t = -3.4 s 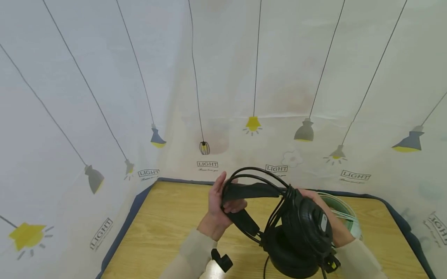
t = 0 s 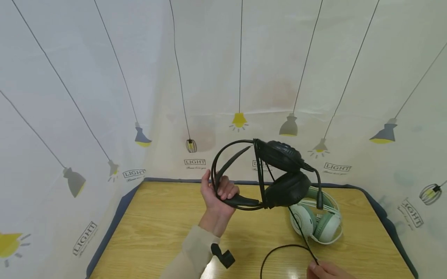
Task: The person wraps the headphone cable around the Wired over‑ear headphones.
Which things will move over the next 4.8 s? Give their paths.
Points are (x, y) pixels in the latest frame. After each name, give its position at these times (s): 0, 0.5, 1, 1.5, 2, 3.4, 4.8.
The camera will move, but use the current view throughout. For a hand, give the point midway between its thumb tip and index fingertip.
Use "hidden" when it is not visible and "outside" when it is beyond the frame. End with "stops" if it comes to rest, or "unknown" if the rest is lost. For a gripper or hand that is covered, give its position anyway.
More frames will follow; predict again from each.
black wired over-ear headphones: (270, 174) (250, 164) (234, 168) (235, 181) (250, 205) (262, 213) (265, 186)
left hand: (213, 174) (200, 169) (193, 170) (201, 177) (215, 177) (213, 183) (211, 176)

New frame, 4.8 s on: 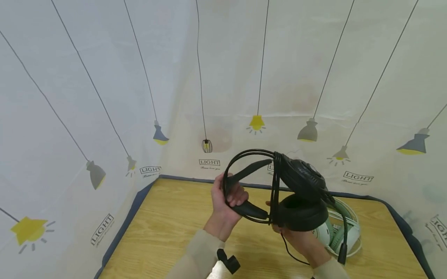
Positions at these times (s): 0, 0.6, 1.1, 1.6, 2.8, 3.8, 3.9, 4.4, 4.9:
black wired over-ear headphones: (283, 191) (273, 175) (266, 178) (259, 188) (277, 222) (263, 229) (263, 227) (268, 214) (257, 220)
left hand: (228, 178) (221, 174) (219, 175) (218, 178) (233, 185) (243, 178) (246, 176) (241, 184) (243, 204)
right hand: (270, 207) (264, 219) (274, 228) (294, 218) (296, 189) (275, 204) (275, 205) (281, 205) (278, 211)

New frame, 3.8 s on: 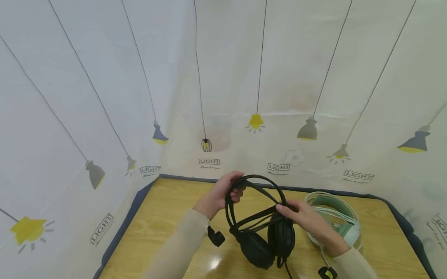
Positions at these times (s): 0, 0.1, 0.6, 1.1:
black wired over-ear headphones: (263, 229) (262, 226) (267, 213) (257, 220)
left hand: (242, 177) (245, 176) (241, 183) (243, 203)

